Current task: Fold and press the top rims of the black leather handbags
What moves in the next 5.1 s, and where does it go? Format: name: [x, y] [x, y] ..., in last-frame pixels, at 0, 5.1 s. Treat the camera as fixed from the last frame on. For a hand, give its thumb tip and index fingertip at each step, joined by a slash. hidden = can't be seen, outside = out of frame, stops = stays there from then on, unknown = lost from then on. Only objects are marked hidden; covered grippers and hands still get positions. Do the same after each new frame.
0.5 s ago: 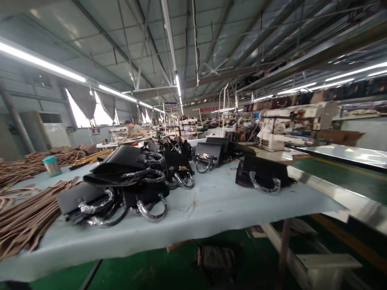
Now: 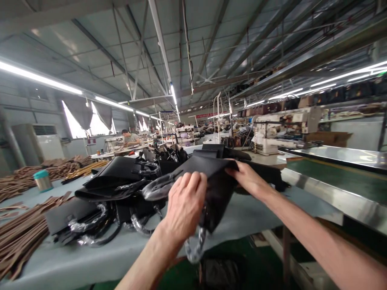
black leather handbag with plastic-wrapped handles: [209, 189] outside
left hand: [204, 198]/[209, 184] outside

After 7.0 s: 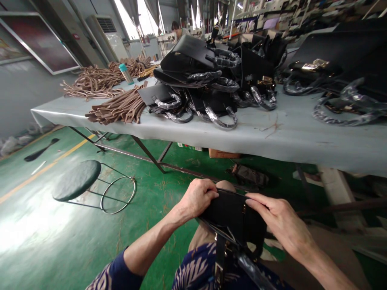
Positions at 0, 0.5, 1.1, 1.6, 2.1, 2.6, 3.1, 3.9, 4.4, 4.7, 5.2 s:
black leather handbag with plastic-wrapped handles: [232, 222] [233, 221] [234, 221] [230, 223] [237, 215] [245, 220] [243, 224] [249, 226] [241, 224] [242, 231] [241, 236]
left hand: [218, 195]/[218, 199] [215, 192]/[215, 197] [216, 191]/[218, 194] [218, 192]/[220, 197] [214, 200]/[216, 175] [219, 190]/[226, 178] [221, 188]/[223, 190] [221, 185]/[218, 188] [216, 189]/[231, 188] [217, 197]/[233, 198] [219, 201]/[232, 199]
right hand: [247, 200]/[241, 198] [247, 198]/[243, 200] [247, 199]/[241, 199] [231, 192]/[229, 196] [251, 187]/[243, 186] [254, 193]/[256, 196] [253, 193]/[254, 196] [254, 194]/[256, 199] [245, 194]/[254, 210] [246, 199]/[253, 213] [241, 205]/[238, 209]

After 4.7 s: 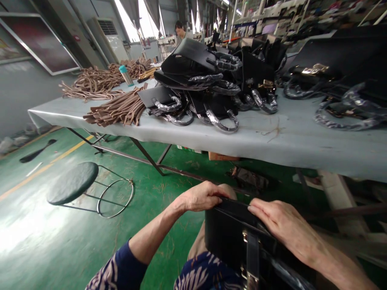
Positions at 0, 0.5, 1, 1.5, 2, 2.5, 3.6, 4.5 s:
black leather handbag with plastic-wrapped handles: [245, 240] [245, 246] [243, 246] [243, 248] [256, 207] [254, 206] [229, 233] [229, 228]
left hand: [218, 203]/[235, 204] [220, 208]/[234, 206] [222, 209]/[232, 205] [226, 205]/[231, 200] [239, 204]/[229, 187] unknown
right hand: [248, 206]/[256, 220] [243, 212]/[241, 216] [236, 208]/[242, 220] [231, 205]/[228, 206] [262, 175]/[267, 185] [273, 181]/[290, 196] [257, 211]/[274, 225] [257, 212]/[276, 226]

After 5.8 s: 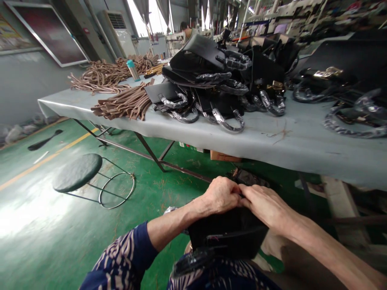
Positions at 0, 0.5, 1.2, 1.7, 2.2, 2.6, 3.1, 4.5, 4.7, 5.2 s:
left hand: [239, 197]/[239, 200] [205, 217]/[210, 197] [217, 198]/[218, 199] [217, 197]/[219, 199] [218, 198]/[219, 202] [217, 198]/[219, 202] [220, 200]/[222, 204] [210, 200]/[212, 201] [211, 201]/[212, 202] [221, 203]/[221, 206]
right hand: [241, 197]/[241, 199] [244, 201]/[252, 214] [243, 203]/[252, 215] [243, 203]/[251, 213] [238, 198]/[243, 211] [239, 199]/[236, 205] [235, 200]/[245, 212] [221, 199]/[220, 206] [219, 200]/[221, 210] [218, 201]/[219, 211]

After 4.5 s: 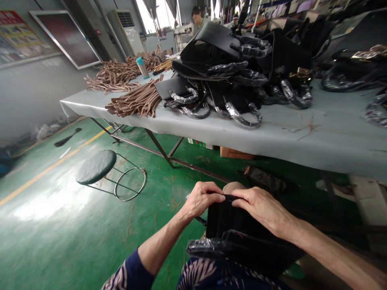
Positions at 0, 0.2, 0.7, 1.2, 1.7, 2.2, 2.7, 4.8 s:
black leather handbag with plastic-wrapped handles: [245, 235] [246, 236] [246, 239] [254, 239] [253, 241] [244, 234] [242, 234] [289, 206]
left hand: [224, 199]/[225, 200] [224, 200]/[226, 201] [235, 203]/[236, 206] [231, 204]/[231, 210] [253, 214]/[245, 212] [242, 199]/[241, 202] [240, 198]/[237, 201] [225, 178]/[231, 181]
right hand: [235, 198]/[234, 206] [233, 199]/[235, 210] [232, 200]/[233, 211] [263, 205]/[272, 222] [260, 207]/[263, 221] [275, 195]/[258, 199] [267, 212]/[259, 196] unknown

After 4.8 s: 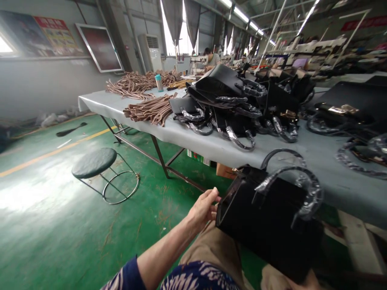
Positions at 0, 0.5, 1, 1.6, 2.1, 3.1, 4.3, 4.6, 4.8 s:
black leather handbag with plastic-wrapped handles: [269, 222] [249, 217] [216, 228] [228, 241] [230, 242] [221, 234] [242, 245] [241, 241] [241, 238]
left hand: [218, 189]/[223, 194] [221, 205]/[228, 196] [201, 207]/[209, 208] [205, 207]/[212, 211] [204, 213]/[209, 220] [203, 207]/[210, 207] [226, 206]/[235, 205] [230, 208]/[234, 208] [233, 210]/[232, 212]

